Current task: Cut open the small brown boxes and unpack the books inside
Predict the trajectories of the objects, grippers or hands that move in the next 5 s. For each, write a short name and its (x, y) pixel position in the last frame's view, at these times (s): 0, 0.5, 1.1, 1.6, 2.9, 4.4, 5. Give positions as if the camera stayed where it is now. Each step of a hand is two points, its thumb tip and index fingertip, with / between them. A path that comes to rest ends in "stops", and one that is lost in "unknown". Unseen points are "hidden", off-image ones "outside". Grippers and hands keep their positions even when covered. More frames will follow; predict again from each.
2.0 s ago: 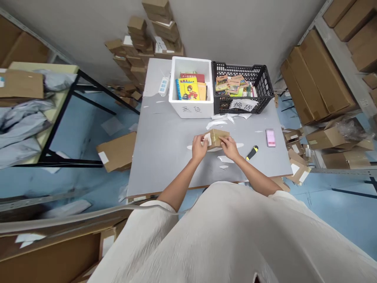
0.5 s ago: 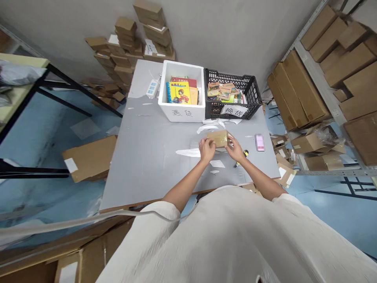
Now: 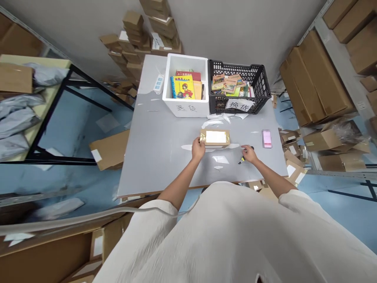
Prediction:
black and yellow utility knife: (245, 156) (245, 156) (250, 147) (218, 140) (209, 139) (245, 139) (246, 143)
left hand: (202, 141)/(202, 137) (205, 147)/(204, 140) (210, 155)/(211, 145) (209, 158)/(213, 146) (209, 157)/(212, 146) (211, 153)/(211, 144) (220, 146)/(221, 141)
right hand: (243, 151)/(240, 147) (249, 159)/(244, 154) (249, 150)/(248, 147) (221, 142)/(220, 140) (214, 140)/(215, 139) (246, 139)/(246, 140) (246, 146)/(244, 145)

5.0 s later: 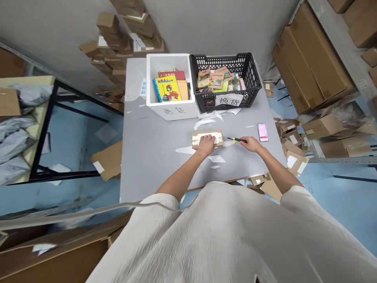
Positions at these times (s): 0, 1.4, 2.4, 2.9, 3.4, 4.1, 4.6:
small brown cardboard box: (207, 140) (207, 140) (208, 140) (208, 139) (208, 140) (208, 140) (217, 134)
black and yellow utility knife: (239, 140) (231, 138) (234, 137) (231, 140) (237, 134) (215, 132) (227, 137)
left hand: (214, 145)/(215, 139) (214, 146)/(215, 141) (213, 140)/(215, 133) (213, 140)/(217, 130) (213, 142)/(216, 130) (206, 149)/(209, 144) (217, 144)/(218, 137)
right hand: (241, 142)/(238, 142) (232, 140)/(231, 141) (235, 139)/(234, 139) (232, 143)/(229, 138) (238, 139)/(236, 133) (216, 136)/(215, 132) (226, 140)/(227, 138)

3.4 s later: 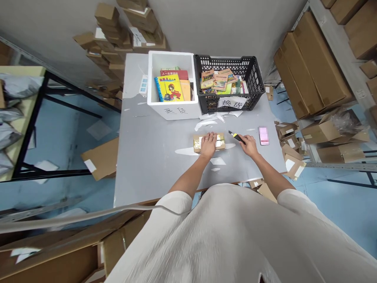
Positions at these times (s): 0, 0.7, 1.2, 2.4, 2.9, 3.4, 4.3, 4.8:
small brown cardboard box: (209, 142) (209, 142) (219, 137) (216, 145) stops
black and yellow utility knife: (238, 137) (217, 134) (228, 139) (234, 142) (241, 141) (239, 143) (239, 148) (240, 152)
left hand: (214, 144)/(218, 132) (207, 151)/(210, 146) (218, 146)/(220, 139) (222, 153)/(226, 144) (222, 152)/(226, 145) stops
right hand: (239, 142)/(237, 136) (217, 138)/(216, 134) (228, 142)/(229, 140) (232, 142)/(234, 143) (241, 143)/(241, 145) (242, 144)/(239, 143) (242, 151)/(239, 151) (240, 153)/(239, 154)

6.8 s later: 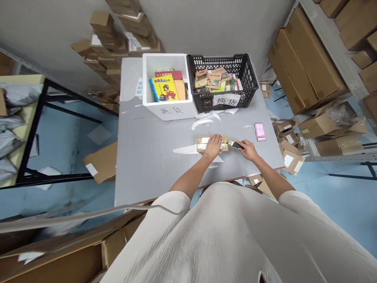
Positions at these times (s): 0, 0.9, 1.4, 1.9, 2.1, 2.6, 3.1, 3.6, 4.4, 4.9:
small brown cardboard box: (213, 144) (213, 144) (219, 141) (218, 141) (218, 139) (219, 141) (216, 138) stops
black and yellow utility knife: (236, 145) (240, 142) (231, 134) (235, 135) (236, 136) (236, 134) (236, 132) (224, 134) (217, 136) (216, 136)
left hand: (218, 145)/(222, 136) (206, 153)/(202, 141) (209, 142)/(206, 137) (204, 141)/(198, 135) (208, 147)/(201, 140) (207, 147)/(203, 143) (204, 145)/(202, 138) (208, 151)/(209, 141) stops
right hand: (239, 148)/(236, 142) (241, 147)/(242, 143) (230, 137)/(230, 135) (234, 138)/(233, 135) (235, 138)/(235, 137) (235, 137)/(236, 135) (235, 132)/(235, 131) (226, 136)/(225, 136) (216, 137)/(216, 138) (216, 136)/(218, 139)

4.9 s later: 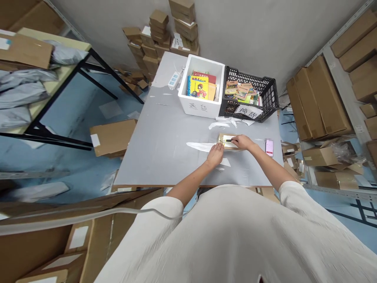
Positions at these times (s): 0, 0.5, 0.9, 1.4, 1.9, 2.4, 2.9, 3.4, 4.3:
black and yellow utility knife: (232, 141) (231, 140) (231, 139) (230, 139) (230, 139) (230, 139) (232, 140) (240, 142) (253, 146)
right hand: (232, 141)/(232, 144) (232, 140)/(232, 143) (232, 139)/(232, 142) (232, 139)/(231, 142) (232, 139)/(231, 141) (231, 139)/(232, 142) (234, 140)/(233, 143) (241, 142)/(241, 145) (255, 147)/(255, 151)

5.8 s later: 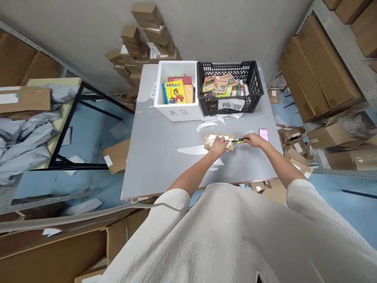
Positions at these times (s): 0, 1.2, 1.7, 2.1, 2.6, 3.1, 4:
black and yellow utility knife: (240, 140) hidden (243, 147) (241, 147) (250, 140) (235, 137) (232, 142)
left hand: (224, 150)/(228, 142) (225, 149)/(228, 141) (222, 143)/(228, 135) (223, 143)/(228, 135) (223, 144)/(227, 136) (220, 150)/(221, 142) (220, 144)/(222, 138)

